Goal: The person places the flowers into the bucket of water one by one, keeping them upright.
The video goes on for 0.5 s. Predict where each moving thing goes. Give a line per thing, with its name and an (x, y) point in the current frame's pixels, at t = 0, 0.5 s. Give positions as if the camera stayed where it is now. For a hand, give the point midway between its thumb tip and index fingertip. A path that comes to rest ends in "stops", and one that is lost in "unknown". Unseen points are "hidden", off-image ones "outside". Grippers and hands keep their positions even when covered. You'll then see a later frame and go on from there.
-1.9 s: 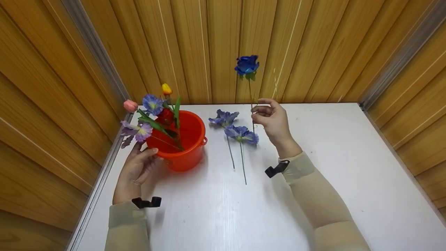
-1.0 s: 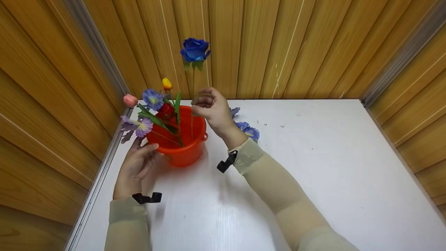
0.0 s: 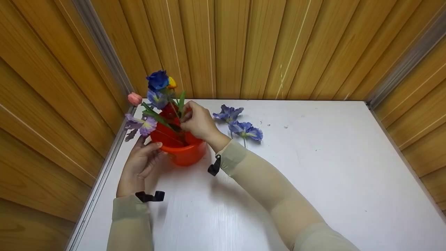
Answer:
dark blue rose: (157, 80) (160, 101)

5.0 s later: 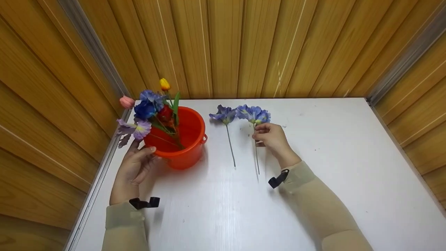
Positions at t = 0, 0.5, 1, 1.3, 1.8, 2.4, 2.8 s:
blue-purple iris flower: (253, 115) (262, 95) (255, 88) (244, 90) (221, 93) (205, 81) (198, 68)
right hand: (257, 135) (265, 119) (259, 112) (250, 114) (228, 116) (212, 107) (201, 98)

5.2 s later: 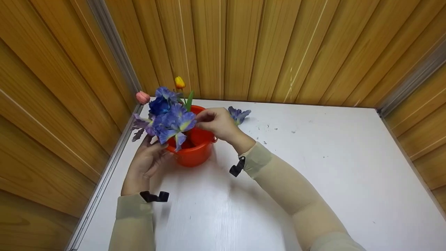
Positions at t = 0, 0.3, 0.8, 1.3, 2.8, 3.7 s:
right hand: (199, 125) (213, 116) (233, 112) (243, 114) (245, 133) (244, 139)

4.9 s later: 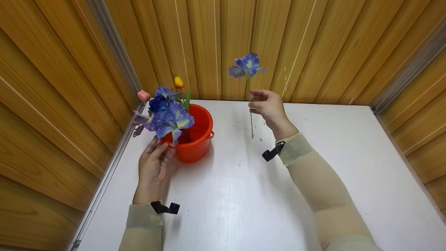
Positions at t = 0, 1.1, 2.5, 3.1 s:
blue-purple iris flower: (247, 66) (226, 58) (210, 70) (199, 79)
right hand: (253, 100) (230, 96) (208, 105) (202, 112)

